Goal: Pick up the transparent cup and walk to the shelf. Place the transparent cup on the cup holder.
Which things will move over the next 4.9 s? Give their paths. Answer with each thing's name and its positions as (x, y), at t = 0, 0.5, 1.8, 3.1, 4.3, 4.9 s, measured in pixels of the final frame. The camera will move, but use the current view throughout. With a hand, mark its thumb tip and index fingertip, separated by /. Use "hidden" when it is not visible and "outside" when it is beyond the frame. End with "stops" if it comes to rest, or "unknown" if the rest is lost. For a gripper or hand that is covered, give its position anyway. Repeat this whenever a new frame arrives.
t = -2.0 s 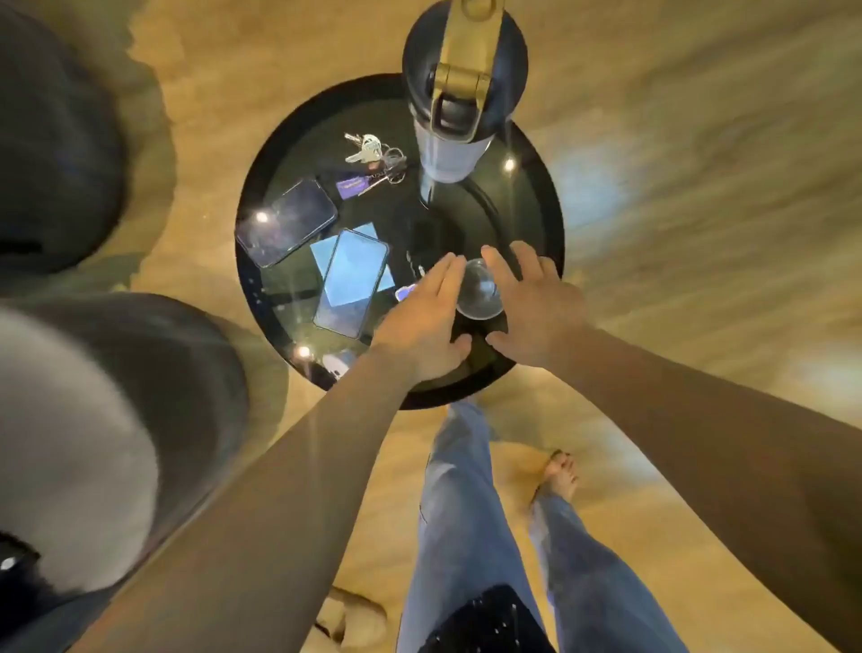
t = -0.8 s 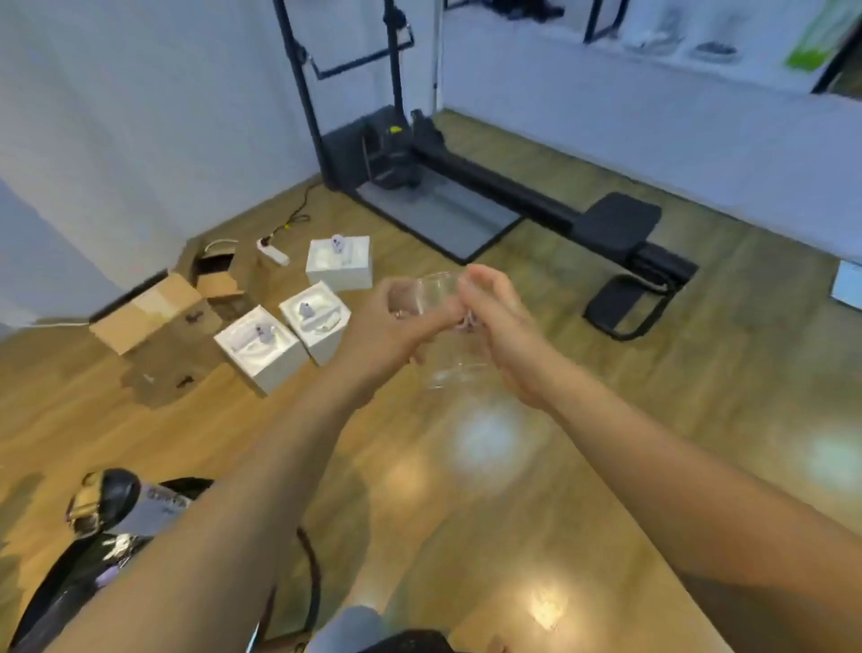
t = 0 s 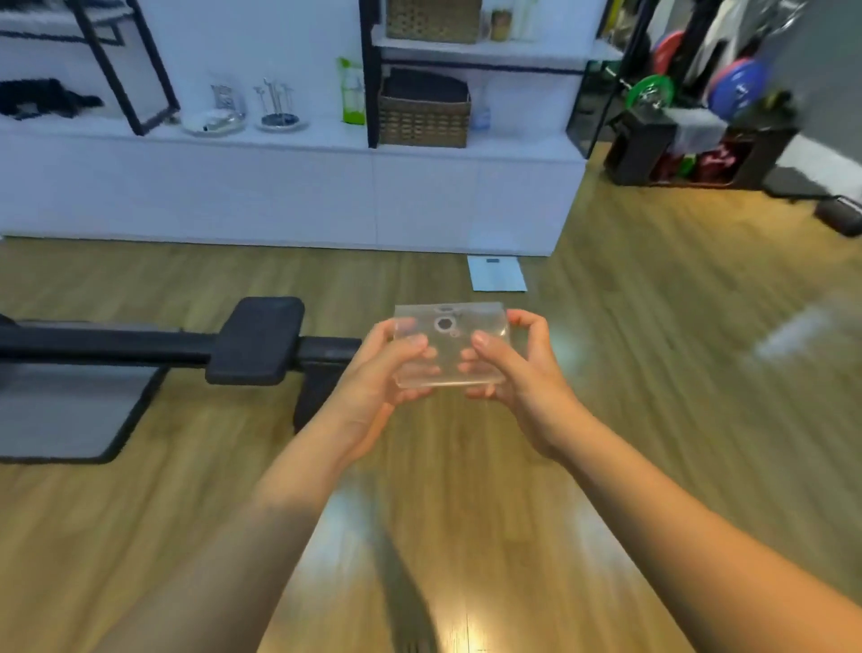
transparent cup: (451, 345) (510, 184) (346, 69) (243, 60) (248, 90) (246, 86)
left hand: (428, 344)/(424, 330) (503, 182)/(487, 195) (347, 66)/(340, 76) (240, 72)/(236, 59) (241, 99)/(246, 95) (241, 97)/(244, 88)
right hand: (473, 342)/(494, 316) (517, 157)/(511, 169) (341, 51)/(338, 70) (247, 76)/(243, 59) (248, 101)/(255, 92) (256, 100)/(255, 88)

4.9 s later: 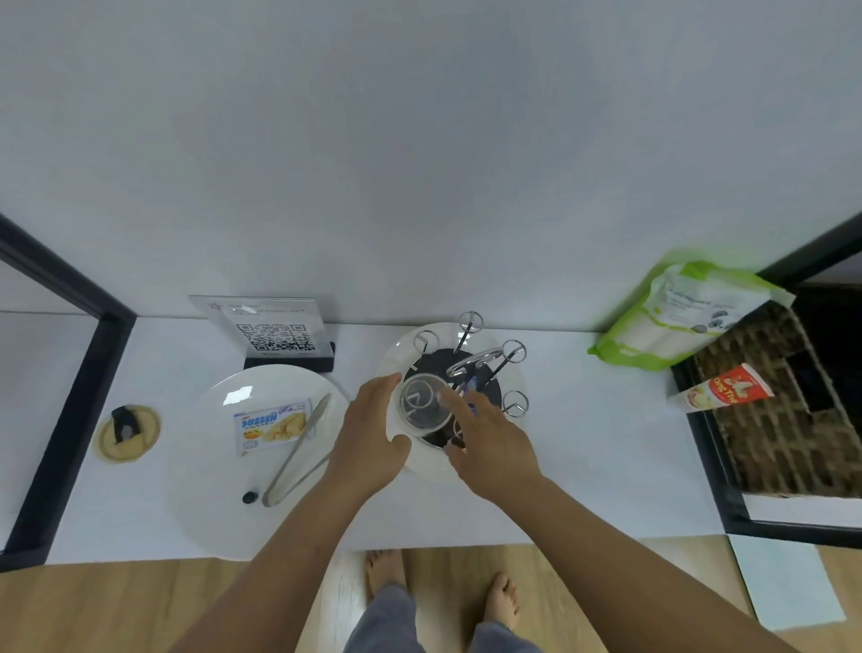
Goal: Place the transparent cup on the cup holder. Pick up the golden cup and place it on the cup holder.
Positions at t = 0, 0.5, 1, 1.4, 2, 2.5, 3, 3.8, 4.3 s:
left hand: (404, 438)/(403, 378) (412, 431)/(410, 372) (370, 414)/(348, 345) (44, 451)/outside outside outside outside outside outside
right hand: (454, 446)/(444, 387) (476, 441)/(460, 414) (417, 415)/(405, 382) (131, 424)/(89, 383) outside outside outside outside outside

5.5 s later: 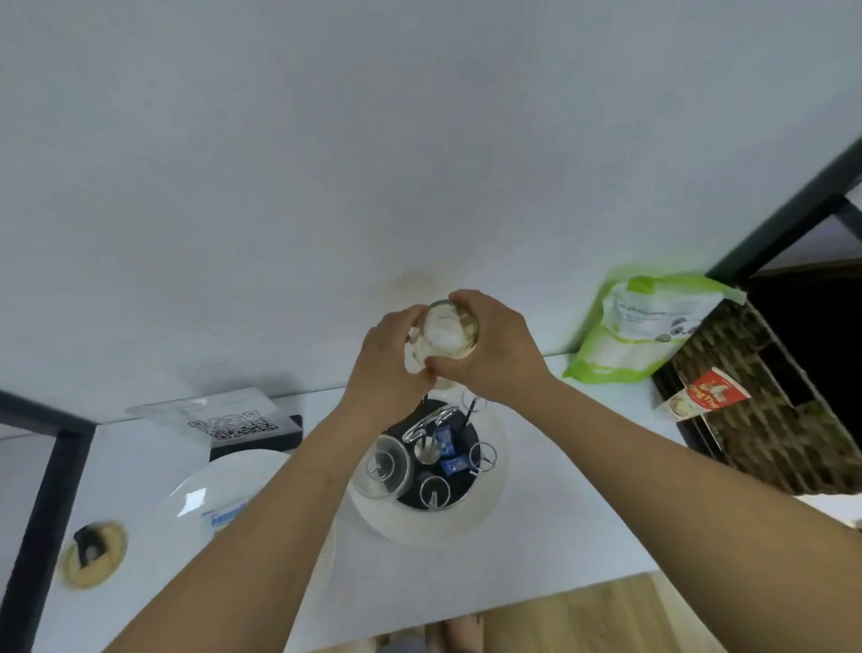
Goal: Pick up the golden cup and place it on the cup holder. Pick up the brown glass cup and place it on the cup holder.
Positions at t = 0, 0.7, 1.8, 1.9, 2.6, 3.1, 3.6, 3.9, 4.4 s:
pale golden glass cup: (443, 335) (428, 377) (422, 383) stops
left hand: (433, 370)/(427, 315) (406, 393)/(418, 365) (604, 385)/(622, 305) (656, 407)/(684, 323) outside unknown
right hand: (426, 363)/(448, 300) (426, 404)/(434, 359) (619, 399)/(650, 329) (675, 426)/(713, 351) outside unknown

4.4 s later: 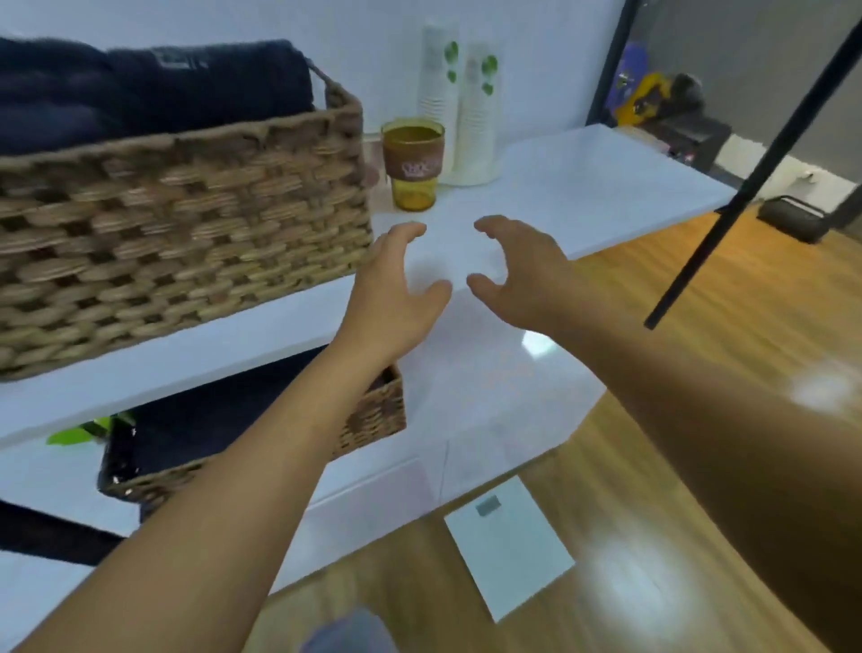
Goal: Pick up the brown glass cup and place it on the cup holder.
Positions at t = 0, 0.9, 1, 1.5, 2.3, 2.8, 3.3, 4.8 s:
brown glass cup with label: (414, 164) (419, 150) (434, 144) (567, 208) hidden hidden hidden outside
left hand: (447, 278)/(423, 225) (459, 151)/(393, 145) (475, 147)/(408, 138) (613, 200)/(528, 201) unknown
right hand: (470, 277)/(482, 224) (427, 197)/(435, 168) (439, 194)/(446, 158) (569, 265)/(555, 190) unknown

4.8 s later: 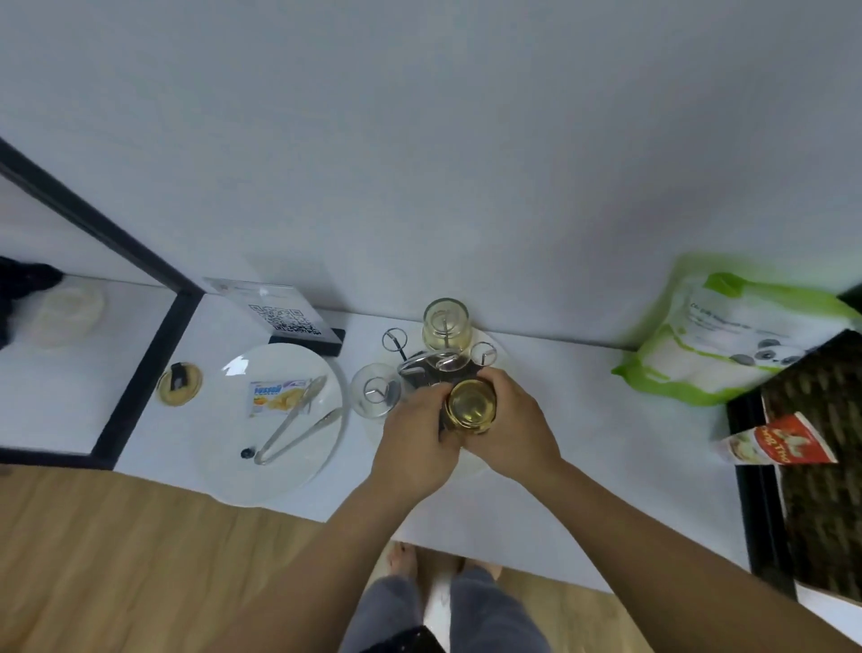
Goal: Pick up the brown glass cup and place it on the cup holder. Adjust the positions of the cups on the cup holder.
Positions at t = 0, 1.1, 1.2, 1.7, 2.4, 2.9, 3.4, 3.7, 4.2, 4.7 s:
transparent cup: (377, 390) (380, 396) (376, 395) (371, 382) (392, 323) (392, 323) (392, 323) (392, 323) (392, 323) (454, 344)
pale golden glass cup: (447, 327) (447, 327) (447, 327) (447, 327) (490, 379) (486, 390) (487, 383) (484, 393) (462, 419) (462, 419)
brown glass cup with label: (470, 407) (463, 411) (463, 411) (463, 411) (402, 420) (396, 415) (384, 407) (365, 397) (294, 336) (294, 336)
metal cup holder with black base: (434, 370) (434, 370) (434, 370) (437, 384) (434, 388) (437, 384) stops
left hand: (450, 434)/(468, 404) (401, 426)/(370, 366) (400, 424)/(369, 367) (394, 412)/(365, 347) (396, 388)/(380, 355) (392, 379)/(370, 336) (410, 435)/(394, 390) (403, 429)/(389, 379) (431, 458)/(427, 419) (376, 425)/(398, 395)
right hand: (449, 437)/(473, 376) (469, 450)/(493, 374) (486, 444)/(501, 375) (486, 363)/(488, 340) (481, 383)/(506, 357) (467, 405)/(501, 363) (472, 396)/(505, 353) (464, 411)/(499, 370) (461, 347)/(480, 317) (460, 360)/(482, 317)

